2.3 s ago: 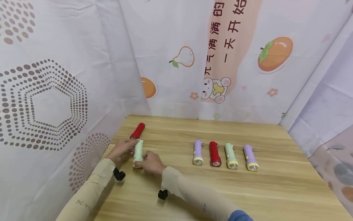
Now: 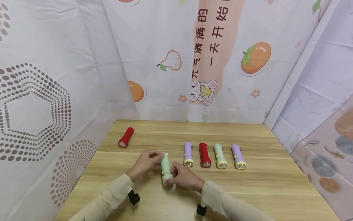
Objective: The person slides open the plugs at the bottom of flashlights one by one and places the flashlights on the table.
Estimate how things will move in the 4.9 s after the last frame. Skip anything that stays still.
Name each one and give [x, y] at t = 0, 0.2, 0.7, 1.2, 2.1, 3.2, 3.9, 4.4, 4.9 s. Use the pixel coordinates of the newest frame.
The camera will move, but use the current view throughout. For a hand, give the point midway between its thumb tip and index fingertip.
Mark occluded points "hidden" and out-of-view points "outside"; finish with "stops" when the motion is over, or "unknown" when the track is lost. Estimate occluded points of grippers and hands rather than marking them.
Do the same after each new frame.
left hand: [162, 157] [163, 156] [166, 158] [169, 169] [167, 166] [167, 166] [169, 166] [169, 165] [168, 168]

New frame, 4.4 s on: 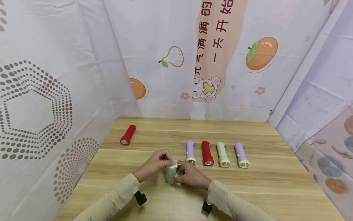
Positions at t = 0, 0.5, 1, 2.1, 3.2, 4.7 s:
pale green flashlight: [172, 173] [171, 172] [172, 172] [170, 161] [172, 151] [172, 152]
left hand: [171, 164] [170, 167] [171, 168] [168, 150] [170, 139] [172, 143]
right hand: [169, 177] [168, 177] [168, 178] [168, 172] [170, 162] [171, 163]

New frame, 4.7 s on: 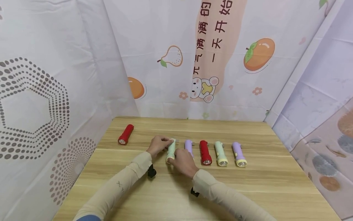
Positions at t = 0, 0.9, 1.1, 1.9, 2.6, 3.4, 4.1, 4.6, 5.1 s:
left hand: [171, 142] [169, 145] [168, 147] [169, 167] [161, 160] [137, 135] [121, 128] stops
right hand: [169, 162] [172, 158] [174, 157] [181, 170] [174, 173] [146, 167] [139, 159] [129, 161] [125, 155]

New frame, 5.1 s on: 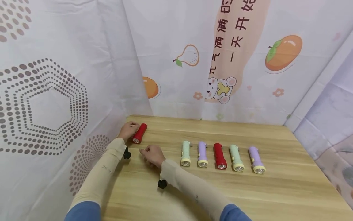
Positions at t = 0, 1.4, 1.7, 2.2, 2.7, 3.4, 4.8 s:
red flashlight: [140, 133] [141, 133] [141, 134] [142, 135] [145, 141] [154, 152] [174, 169]
left hand: [136, 125] [140, 126] [139, 126] [138, 127] [142, 130] [149, 139] [169, 155]
right hand: [139, 154] [136, 145] [136, 144] [136, 147] [140, 150] [148, 162] [169, 180]

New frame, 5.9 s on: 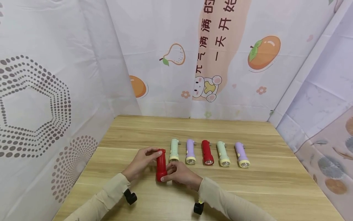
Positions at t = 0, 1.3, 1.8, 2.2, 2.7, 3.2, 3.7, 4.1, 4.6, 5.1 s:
red flashlight: [161, 165] [163, 172] [163, 172] [163, 172] [163, 173] [163, 172] [163, 173] [162, 172] [162, 172] [158, 165]
left hand: [159, 153] [161, 170] [160, 165] [160, 165] [161, 166] [162, 166] [162, 166] [161, 169] [161, 168] [157, 155]

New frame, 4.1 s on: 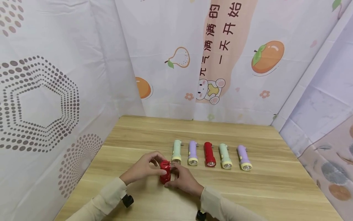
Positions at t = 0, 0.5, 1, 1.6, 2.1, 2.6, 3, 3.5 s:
red flashlight: [165, 171] [165, 171] [161, 165] [158, 154] [158, 153] [159, 150] stops
left hand: [164, 168] [164, 167] [160, 155] [156, 142] [157, 142] [158, 140] [160, 140] [161, 142]
right hand: [162, 178] [161, 179] [159, 176] [156, 167] [155, 165] [156, 163] [157, 162] [159, 159]

